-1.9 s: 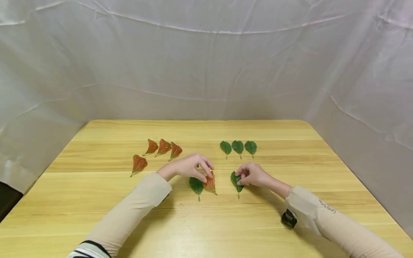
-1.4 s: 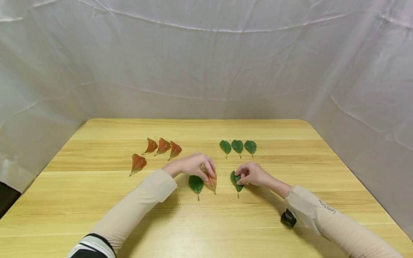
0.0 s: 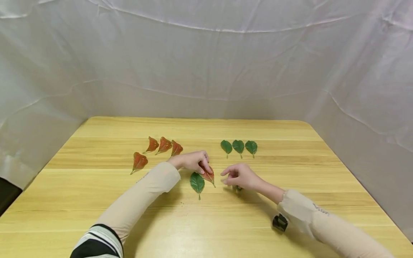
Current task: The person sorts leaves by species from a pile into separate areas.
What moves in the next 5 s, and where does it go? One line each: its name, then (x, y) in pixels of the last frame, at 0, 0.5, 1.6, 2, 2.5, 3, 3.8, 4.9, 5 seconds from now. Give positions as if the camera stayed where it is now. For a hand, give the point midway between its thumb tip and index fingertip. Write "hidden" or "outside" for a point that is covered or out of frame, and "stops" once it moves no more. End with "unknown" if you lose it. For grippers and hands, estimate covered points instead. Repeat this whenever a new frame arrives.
green leaf: (197, 183) (197, 183) (206, 195) (208, 194) (217, 184) (236, 167) (246, 159) (263, 146) (263, 146)
right hand: (224, 179) (203, 187) (209, 200) (211, 200) (219, 188) (239, 170) (249, 160) (268, 147) (267, 148)

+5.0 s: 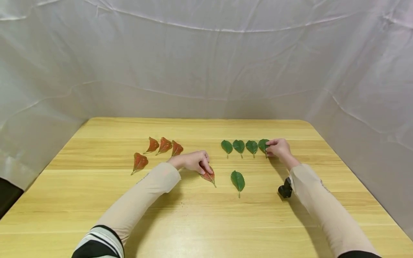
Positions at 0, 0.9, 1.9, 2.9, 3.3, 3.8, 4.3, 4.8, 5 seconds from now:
red-orange leaf: (208, 175) (209, 175) (208, 176) (206, 174) (208, 166) (202, 153) (194, 147) (172, 151) (166, 154)
left hand: (210, 174) (209, 174) (208, 173) (200, 173) (202, 168) (197, 155) (193, 145) (174, 145) (168, 148)
right hand: (268, 147) (267, 149) (241, 173) (239, 181) stops

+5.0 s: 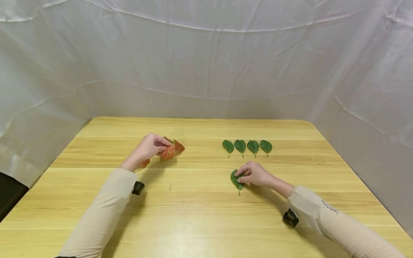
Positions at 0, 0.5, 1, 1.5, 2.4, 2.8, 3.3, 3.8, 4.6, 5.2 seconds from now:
red-orange leaf: (167, 153) (156, 160) (153, 162) stops
green leaf: (237, 180) (238, 180) (238, 179) (237, 180) (237, 180) (238, 180) (238, 180) (237, 180) (233, 170) (230, 169)
left hand: (169, 147) (157, 153) (156, 156) (156, 148) (190, 165) (200, 176) (207, 186) (208, 191) stops
right hand: (238, 179) (238, 180) (238, 180) (238, 180) (238, 180) (238, 180) (238, 180) (238, 181) (235, 167) (232, 167)

